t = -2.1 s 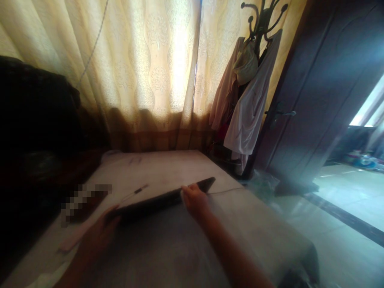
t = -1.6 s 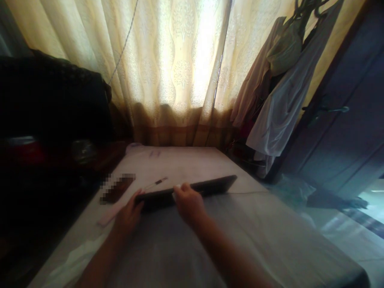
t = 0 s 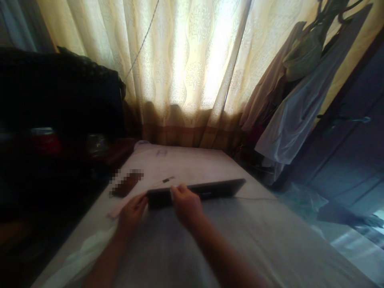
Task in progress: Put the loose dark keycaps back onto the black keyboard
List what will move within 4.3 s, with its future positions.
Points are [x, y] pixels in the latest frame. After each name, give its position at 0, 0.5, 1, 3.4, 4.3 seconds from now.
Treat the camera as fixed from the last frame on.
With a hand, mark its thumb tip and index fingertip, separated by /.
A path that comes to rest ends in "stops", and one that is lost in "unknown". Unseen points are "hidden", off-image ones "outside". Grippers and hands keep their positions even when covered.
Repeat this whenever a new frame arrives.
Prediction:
black keyboard: [195, 193] [195, 193] [194, 193] [204, 209] [192, 210]
white cleaning wipe: [173, 191] [151, 193] [180, 190] [256, 212] [243, 198]
left hand: [147, 199]/[148, 193] [147, 199]/[148, 195] [147, 199]/[147, 195] [178, 213]/[171, 195] [188, 226]/[193, 197]
right hand: [175, 195]/[171, 189] [152, 198]/[151, 197] [183, 194]/[177, 189] [260, 208]/[255, 206] [242, 196]/[237, 195]

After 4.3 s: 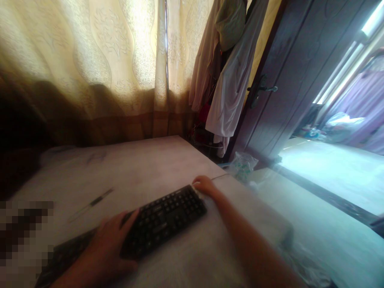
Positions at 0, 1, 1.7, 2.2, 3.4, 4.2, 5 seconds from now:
black keyboard: [135, 234] [133, 235] [123, 242] [122, 244] [130, 240] [130, 240] [135, 239]
white cleaning wipe: [197, 187] [178, 185] [154, 196] [149, 198] [58, 244] [56, 260] [72, 246]
left hand: [128, 262]/[137, 212] [129, 264]/[137, 213] [131, 266]/[137, 214] [61, 271]/[60, 255] [7, 283]/[21, 266] outside [37, 274]/[52, 252]
right hand: [195, 186]/[192, 185] [179, 188]/[174, 189] [154, 200]/[149, 201] [150, 202]/[145, 205] [55, 246]/[45, 252] outside [69, 241]/[66, 239]

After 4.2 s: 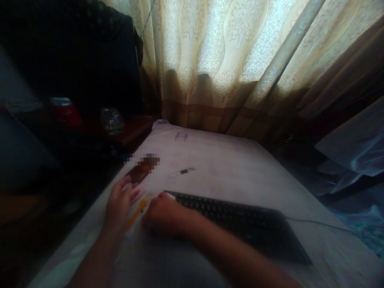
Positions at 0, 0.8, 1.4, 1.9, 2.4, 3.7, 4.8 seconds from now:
black keyboard: [228, 224] [226, 225] [225, 223] [228, 222] [229, 222] [221, 220] [217, 223]
white cleaning wipe: [168, 197] [177, 194] [196, 200] [210, 201] [211, 203] [204, 237] [263, 248]
left hand: [131, 185]/[129, 178] [160, 198]/[163, 189] [161, 200]/[163, 190] [181, 209]/[181, 197] [196, 193]/[195, 183] [172, 199]/[174, 191] [174, 200]/[174, 193]
right hand: [150, 226]/[146, 229] [177, 190]/[174, 187] [198, 199]/[192, 197] [206, 185]/[200, 183] [207, 191]/[200, 183] [211, 240]/[203, 243] [269, 253]/[256, 247]

